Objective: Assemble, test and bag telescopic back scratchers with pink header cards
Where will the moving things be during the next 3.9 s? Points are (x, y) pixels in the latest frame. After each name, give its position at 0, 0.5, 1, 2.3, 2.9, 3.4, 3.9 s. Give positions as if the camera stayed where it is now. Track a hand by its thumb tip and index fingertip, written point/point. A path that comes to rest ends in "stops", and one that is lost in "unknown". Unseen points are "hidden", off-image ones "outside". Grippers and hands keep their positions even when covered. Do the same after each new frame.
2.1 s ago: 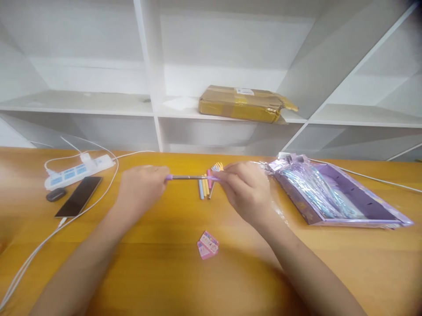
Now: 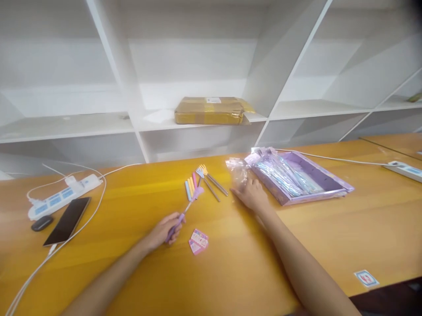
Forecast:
purple telescopic back scratcher: (185, 213) (173, 209) (183, 224) (202, 220) (196, 230) stops
clear plastic bag: (243, 183) (248, 191) (180, 224) (132, 205) (137, 205) (140, 205) (143, 208)
left hand: (181, 220)/(182, 226) (174, 215)/(175, 213) unknown
right hand: (233, 188)/(246, 179) (252, 181)/(252, 182) (191, 221)/(196, 223) (202, 222)/(202, 226) (197, 232)/(196, 232) (198, 233)/(196, 231) (200, 230)/(199, 229)

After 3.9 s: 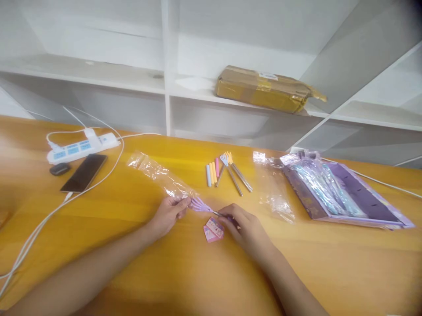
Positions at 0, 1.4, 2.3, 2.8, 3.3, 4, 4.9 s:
purple telescopic back scratcher: (219, 214) (211, 214) (193, 206) (181, 209) (180, 203) (185, 198) (188, 204)
clear plastic bag: (164, 178) (160, 184) (163, 195) (171, 205) (170, 195) (178, 191) (182, 193)
left hand: (189, 197)/(184, 210) (193, 202)/(194, 210) (193, 203)/(197, 215) (206, 226)/(211, 225) (203, 218)/(208, 218) (204, 221)/(203, 223) (208, 242)/(210, 234)
right hand: (222, 218)/(220, 216) (218, 219)/(228, 220) (227, 218)/(224, 218) (211, 229)/(216, 226) (211, 227)/(214, 229) (213, 237)/(209, 235) (211, 231)/(212, 232)

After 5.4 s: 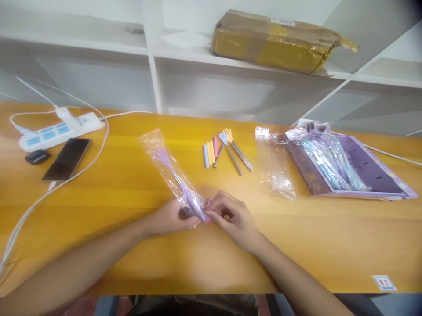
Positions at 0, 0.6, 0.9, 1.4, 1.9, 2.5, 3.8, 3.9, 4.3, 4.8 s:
purple telescopic back scratcher: (182, 186) (183, 187) (185, 191) (183, 192) (193, 183) (175, 207) (186, 224) (186, 223) (186, 224) (188, 232)
clear plastic bag: (174, 177) (176, 177) (178, 180) (175, 181) (189, 177) (175, 203) (188, 226) (188, 226) (189, 227) (191, 231)
pink header card: (212, 209) (212, 209) (212, 209) (212, 209) (212, 209) (212, 209) (214, 199) (214, 199) (212, 195) (223, 184)
left hand: (201, 221)/(204, 212) (200, 222)/(211, 200) (201, 226)/(213, 205) (206, 224)/(217, 207) (203, 224)/(210, 210) (158, 156)/(162, 161) (177, 178)/(177, 168) (176, 178)/(177, 169) (176, 176)/(178, 169) (181, 178)/(180, 173)
right hand: (207, 212)/(209, 215) (204, 213)/(212, 216) (206, 217)/(214, 232) (209, 211)/(214, 229) (215, 209)/(220, 229) (196, 242)/(202, 251) (218, 203)/(216, 198) (218, 202)/(214, 196) (219, 196)/(213, 187) (226, 186)/(225, 191)

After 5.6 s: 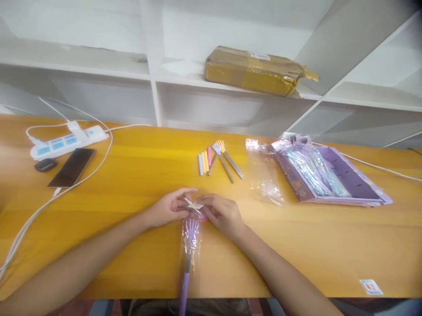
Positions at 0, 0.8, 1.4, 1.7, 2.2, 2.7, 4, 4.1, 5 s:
pink header card: (199, 205) (208, 192) (203, 192) (204, 192) (203, 194) (199, 200) (201, 202) (202, 200) (216, 190)
left hand: (190, 212)/(197, 190) (192, 217)/(200, 202) (185, 200)/(199, 197) (181, 192)/(199, 197) (182, 193)/(198, 199) (181, 194)/(197, 198) (185, 199)/(202, 196) (185, 200)/(201, 197) (184, 196)/(203, 195)
right hand: (205, 205)/(199, 204) (208, 194)/(207, 197) (208, 195)/(205, 193) (209, 195)/(207, 192) (209, 197)/(207, 194) (208, 201)/(201, 195) (208, 195)/(208, 202) (210, 195)/(210, 199) (221, 189)/(222, 182)

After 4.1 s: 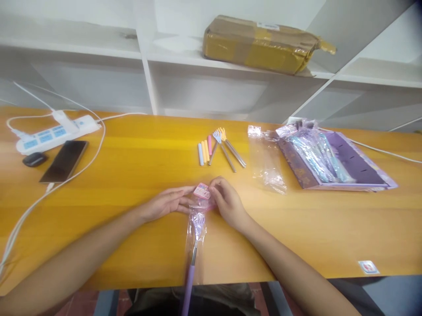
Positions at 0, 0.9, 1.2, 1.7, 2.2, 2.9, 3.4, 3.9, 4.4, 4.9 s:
pink header card: (202, 191) (217, 180) (206, 187) (205, 191) (205, 184) (197, 198) (197, 196) (198, 196) (196, 197) (194, 197)
left hand: (184, 192)/(201, 188) (183, 188)/(203, 186) (180, 188)/(200, 185) (180, 187)/(200, 186) (177, 186)/(200, 186) (179, 188)/(202, 186) (179, 185)/(202, 182) (191, 204)/(197, 180) (194, 208)/(199, 195) (193, 198)/(197, 196)
right hand: (210, 186)/(210, 190) (222, 179)/(224, 172) (213, 186)/(213, 188) (215, 185)/(210, 187) (216, 186)/(209, 180) (208, 196)/(199, 192) (208, 195)/(204, 190) (207, 194)/(204, 185) (208, 197)/(201, 197) (204, 201)/(199, 199)

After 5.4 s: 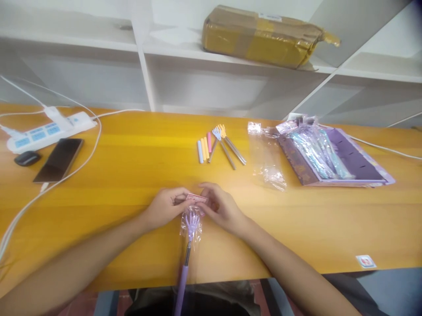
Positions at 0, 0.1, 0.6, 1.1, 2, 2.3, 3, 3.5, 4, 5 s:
purple telescopic back scratcher: (185, 264) (185, 264) (185, 248) (197, 252) (300, 170) (322, 152) hidden hidden hidden hidden
clear plastic bag: (188, 253) (187, 253) (185, 241) (197, 242) (298, 164) (321, 147) hidden hidden hidden hidden
pink header card: (194, 199) (195, 199) (188, 188) (189, 186) (289, 129) (317, 113) hidden hidden hidden hidden
metal rod with blue claw: (224, 149) (224, 149) (224, 149) (224, 149) (224, 149) (224, 149) (224, 149) (223, 143) (203, 138) (176, 153)
light blue handle grip: (200, 152) (200, 152) (200, 152) (200, 152) (200, 152) (200, 152) (200, 152) (200, 152) (200, 152) (170, 163)
left hand: (194, 201)/(196, 201) (194, 200)/(197, 199) (185, 188)/(188, 184) (172, 181)/(178, 178) (170, 174)/(177, 181) (172, 175)/(182, 183) (174, 179)/(182, 185) (175, 185)/(181, 189) (177, 187)/(183, 192) (175, 178)/(184, 180)
right hand: (199, 204)/(198, 188) (200, 203)/(197, 186) (189, 244)/(201, 200) (191, 253)/(197, 254) unknown

